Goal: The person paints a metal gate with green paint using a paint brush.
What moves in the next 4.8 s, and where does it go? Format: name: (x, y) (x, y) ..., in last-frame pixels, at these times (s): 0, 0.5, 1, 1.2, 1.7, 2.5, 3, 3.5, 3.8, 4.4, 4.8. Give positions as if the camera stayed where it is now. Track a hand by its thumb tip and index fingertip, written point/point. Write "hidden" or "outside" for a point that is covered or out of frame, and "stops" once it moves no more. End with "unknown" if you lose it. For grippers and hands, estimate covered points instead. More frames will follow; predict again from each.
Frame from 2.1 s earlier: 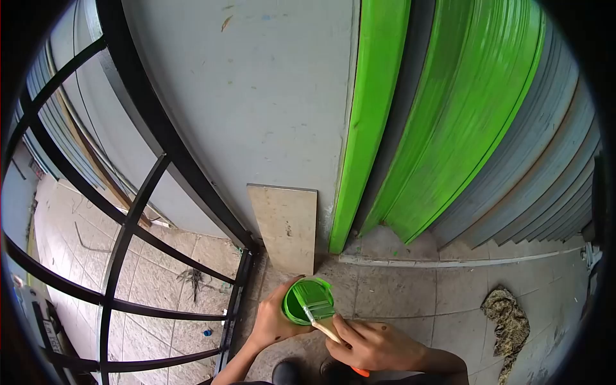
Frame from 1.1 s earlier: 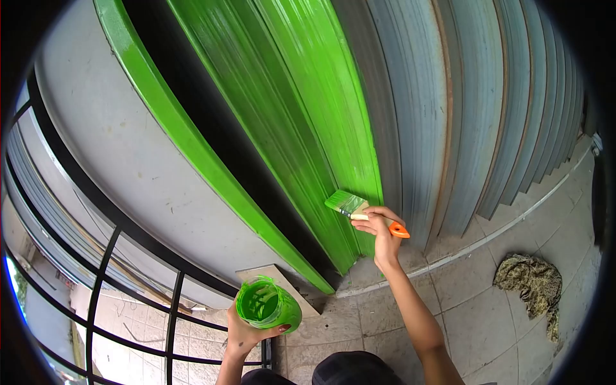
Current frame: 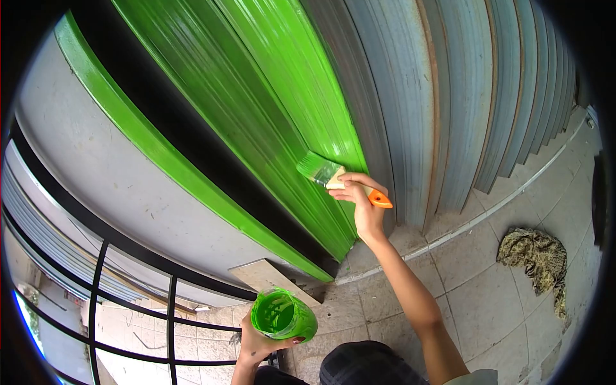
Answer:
paint brush with orange-tipped handle: (342, 180) (323, 124) (330, 192) (312, 154) (311, 170) (317, 185) (317, 178) (297, 154) (318, 186) (299, 153) (331, 185)
right hand: (349, 180)/(339, 179) (329, 119)/(318, 116) (328, 200)/(327, 195) (314, 168)/(308, 165) (312, 174)/(304, 170) (323, 195)/(316, 193) (320, 187)/(313, 184) (298, 160)/(292, 158) (322, 195)/(316, 193) (300, 161)/(297, 159) (342, 185)/(332, 182)

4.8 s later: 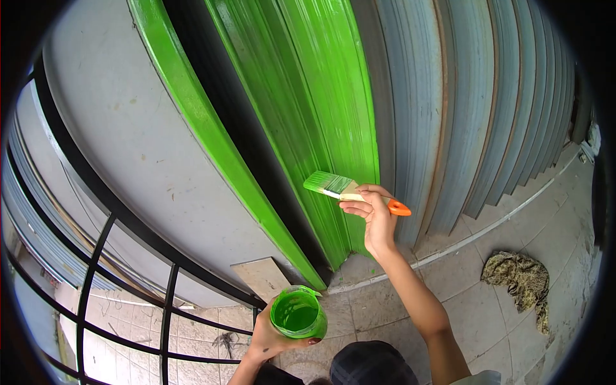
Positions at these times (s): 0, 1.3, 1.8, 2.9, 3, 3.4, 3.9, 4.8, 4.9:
green paint container: (298, 314) (297, 310) (280, 305) (283, 302) (285, 302) (285, 301) (282, 300) (287, 303) (288, 303)
paint brush with orange-tipped handle: (356, 193) (327, 257) (313, 303) (312, 298) (317, 297) (309, 298) (339, 158) (329, 142) (327, 119)
left hand: (317, 340)/(299, 298) (314, 332)/(286, 289) (302, 322)/(266, 283) (308, 316)/(263, 280) (309, 316)/(264, 280) (305, 314)/(263, 279) (309, 318)/(266, 280) (313, 321)/(273, 283) unknown
right hand: (366, 193)/(357, 190) (340, 254)/(324, 259) (320, 312)/(311, 309) (325, 298)/(314, 300) (330, 298)/(318, 300) (318, 300)/(306, 300) (351, 156)/(339, 156) (333, 135)/(322, 137) (332, 115)/(319, 118)

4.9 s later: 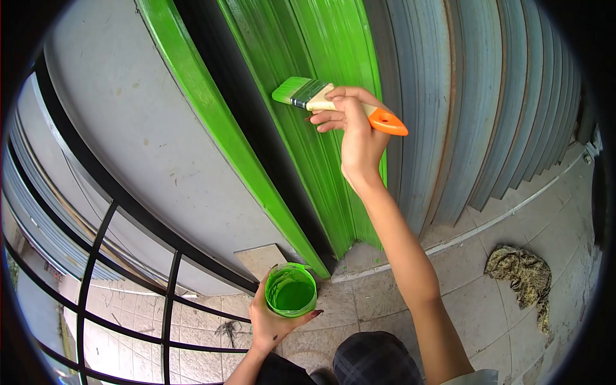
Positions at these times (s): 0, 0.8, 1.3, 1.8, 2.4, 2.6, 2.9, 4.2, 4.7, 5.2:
paint brush with orange-tipped handle: (333, 102) (320, 294) (321, 286) (306, 293) (317, 277) (320, 274) (335, 260) (332, 102) (355, 149) (362, 178)
right hand: (339, 98)/(326, 101) (323, 305)/(321, 300) (318, 293)/(320, 287) (296, 299)/(298, 292) (317, 268)/(315, 270) (325, 261)/(321, 265) (348, 247)/(341, 247) (337, 91)/(323, 93) (357, 140)/(346, 143) (366, 170)/(357, 175)

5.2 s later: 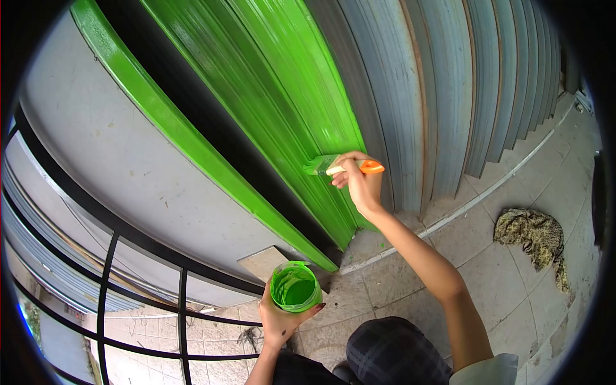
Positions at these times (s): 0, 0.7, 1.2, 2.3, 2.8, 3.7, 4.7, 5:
green paint container: (295, 287) (295, 287) (295, 286) (295, 287) (276, 290) (280, 317) (285, 322) (285, 322)
paint brush with orange-tipped handle: (342, 167) (334, 135) (341, 151) (293, 123) (367, 269) (350, 269) stops
left hand: (321, 304)/(288, 274) (320, 304)/(289, 275) (319, 302)/(286, 273) (320, 304)/(288, 275) (303, 306)/(265, 274) (301, 329)/(270, 304) (305, 332)/(277, 308) (305, 332)/(276, 308)
right hand: (344, 157)/(336, 164) (331, 125)/(323, 132) (342, 143)/(336, 149) (295, 119)/(288, 126) (368, 273)/(365, 267) (354, 277)/(348, 273) stops

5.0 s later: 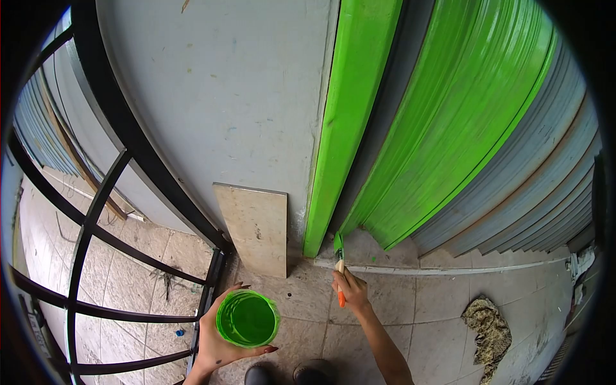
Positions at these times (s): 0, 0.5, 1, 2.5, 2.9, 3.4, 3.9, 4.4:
green paint container: (247, 319) (254, 322) (255, 324) (260, 313) (264, 313) (271, 316) (275, 315) (263, 313)
paint brush with orange-tipped handle: (340, 268) (345, 269) (341, 264) (296, 333) (300, 327) (312, 326) (317, 320) (362, 279)
left hand: (276, 349)/(240, 288) (280, 352)/(246, 292) (283, 354)/(248, 295) (272, 327)/(260, 296) (274, 329)/(264, 296) (281, 330)/(260, 294) (287, 330)/(260, 290) (282, 332)/(249, 290)
right hand: (337, 276)/(335, 270) (343, 272)/(342, 266) (338, 267)/(337, 262) (280, 331)/(284, 327) (288, 330)/(293, 324) (312, 323)/(312, 325) (331, 315)/(326, 317) (364, 289)/(362, 277)

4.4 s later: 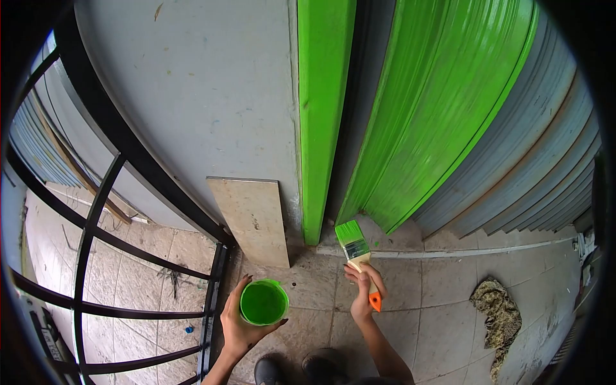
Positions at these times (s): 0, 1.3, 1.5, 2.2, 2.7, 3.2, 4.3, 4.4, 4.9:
paint brush with orange-tipped handle: (361, 263) (353, 257) (342, 256) (353, 234) (348, 249) (352, 244) (372, 223) (370, 233) (370, 217)
right hand: (364, 273)/(361, 261) (351, 262)/(350, 255) (339, 259)/(339, 254) (350, 237)/(349, 230) (344, 252)/(345, 245) (351, 247)/(351, 238) (366, 236)/(365, 225) (364, 243)/(362, 234) (367, 235)/(376, 214)

